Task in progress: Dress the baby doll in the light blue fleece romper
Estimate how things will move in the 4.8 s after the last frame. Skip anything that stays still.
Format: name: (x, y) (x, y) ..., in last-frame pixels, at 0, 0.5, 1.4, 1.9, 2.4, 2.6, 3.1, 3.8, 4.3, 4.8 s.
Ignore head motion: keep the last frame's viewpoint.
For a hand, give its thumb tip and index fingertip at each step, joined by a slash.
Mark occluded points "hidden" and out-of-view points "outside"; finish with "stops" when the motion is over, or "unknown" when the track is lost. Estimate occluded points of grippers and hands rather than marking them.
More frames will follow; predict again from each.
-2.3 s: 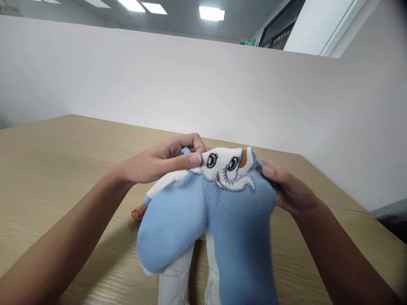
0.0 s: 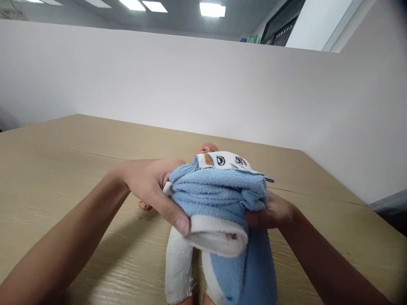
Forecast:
light blue fleece romper: (219, 208) (223, 259) (197, 295) (195, 296) (190, 304) (189, 303) (191, 262) (205, 272) (212, 285) (219, 270)
baby doll: (181, 250) (181, 250) (181, 250) (181, 250) (181, 250) (181, 250) (202, 209) (208, 203) stops
left hand: (183, 238)/(182, 218) (207, 276)/(207, 259) (184, 277)/(188, 254) (177, 289)/(180, 260) outside/(176, 286) outside/(175, 269) (162, 261)/(166, 241) (175, 274)/(172, 210) (219, 290)/(216, 251) (219, 296)/(228, 280)
right hand: (242, 227)/(208, 196) outside/(206, 237) (205, 285)/(196, 273) (201, 291)/(203, 282) (194, 304)/(189, 269) outside/(188, 272) (196, 275)/(192, 255) (227, 263)/(221, 237) (244, 273)/(229, 252) (246, 232)/(231, 224)

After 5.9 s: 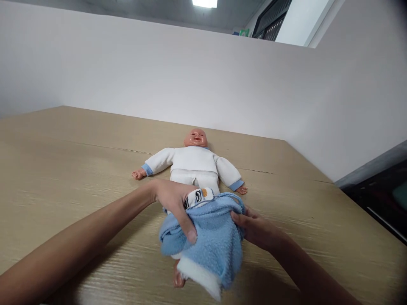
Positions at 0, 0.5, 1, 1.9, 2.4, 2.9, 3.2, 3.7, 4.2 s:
light blue fleece romper: (207, 230) (207, 223) (208, 219) (207, 223) (210, 226) (215, 250) (215, 251) (205, 251) (207, 226)
left hand: (181, 256)/(206, 239) (178, 250)/(218, 232) (205, 226)/(210, 227) (213, 216)/(225, 206) (209, 229)/(225, 223) (213, 251)/(211, 225) (206, 247)/(213, 219) (206, 243)/(212, 213) (199, 234)/(211, 221)
right hand: (231, 217)/(218, 216) (235, 221)/(210, 211) (242, 216)/(211, 209) (230, 229)/(223, 218) (228, 219)/(227, 202) unknown

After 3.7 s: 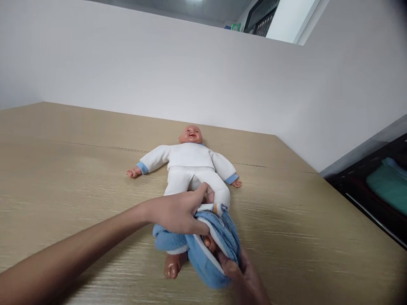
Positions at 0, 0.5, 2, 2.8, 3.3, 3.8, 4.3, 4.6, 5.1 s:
light blue fleece romper: (205, 242) (206, 219) (197, 211) (190, 204) (189, 195) (188, 195) (189, 200) (189, 201) (194, 190)
left hand: (206, 234)/(210, 206) (199, 227)/(211, 214) (174, 197)/(181, 191) (167, 172)/(166, 178) (173, 156)/(172, 163) (168, 161)/(174, 165) (166, 171)/(167, 174) (166, 188)/(171, 179) (167, 174)/(172, 171)
right hand: (219, 250)/(212, 240) (227, 234)/(227, 216) (217, 183)/(215, 186) (212, 188)/(210, 191) (208, 167)/(207, 170) (213, 170)/(205, 171) (223, 187)/(212, 176) (216, 199)/(209, 179) (219, 180)/(217, 191)

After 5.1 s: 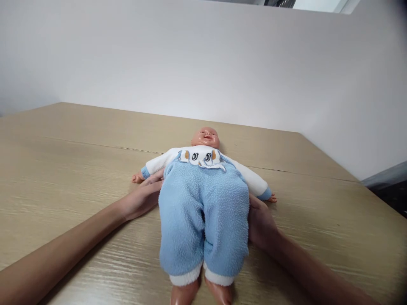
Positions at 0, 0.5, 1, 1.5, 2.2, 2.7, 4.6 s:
light blue fleece romper: (203, 202) (203, 213) (198, 209) (199, 206) (198, 205) (197, 202) (197, 205)
left hand: (171, 183)/(178, 177) (176, 175)/(178, 173) (178, 157)/(180, 167) (176, 161)/(182, 165) (187, 163)/(182, 167) (172, 155)/(172, 158) (162, 152)/(161, 157)
right hand: (234, 191)/(231, 203) (237, 186)/(228, 188) (230, 182)/(230, 181) (228, 174)/(221, 170) (225, 165)/(225, 170) (213, 147)/(214, 154) (178, 161)/(181, 165)

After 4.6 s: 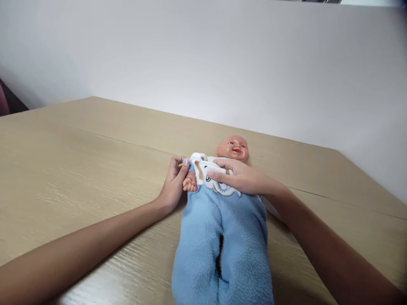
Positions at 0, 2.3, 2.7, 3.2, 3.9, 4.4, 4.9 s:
light blue fleece romper: (223, 227) (226, 220) (225, 218) (224, 222) (221, 224) (217, 223) (221, 230)
right hand: (206, 173)/(207, 177) (229, 161)/(223, 163) (227, 157)/(227, 161) (224, 167)/(230, 173) (282, 213)/(283, 197) (301, 217)/(306, 202) (279, 173)/(283, 165)

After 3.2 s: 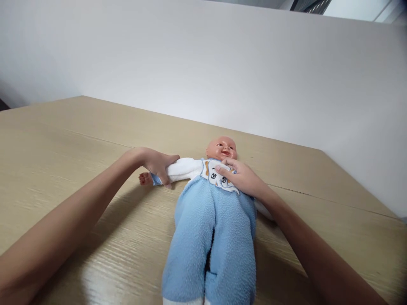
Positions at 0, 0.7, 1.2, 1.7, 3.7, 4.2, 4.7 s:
light blue fleece romper: (214, 222) (211, 224) (207, 224) (211, 230) (208, 227) stops
left hand: (169, 191)/(177, 171) (176, 176)/(183, 156) (253, 189)/(250, 183) (262, 194)/(267, 190) (237, 165)/(240, 162) (241, 171)/(241, 172) (241, 172)/(242, 169)
right hand: (214, 167)/(220, 173) (269, 211)/(270, 196) (287, 214)/(292, 200) (265, 173)/(269, 165) unknown

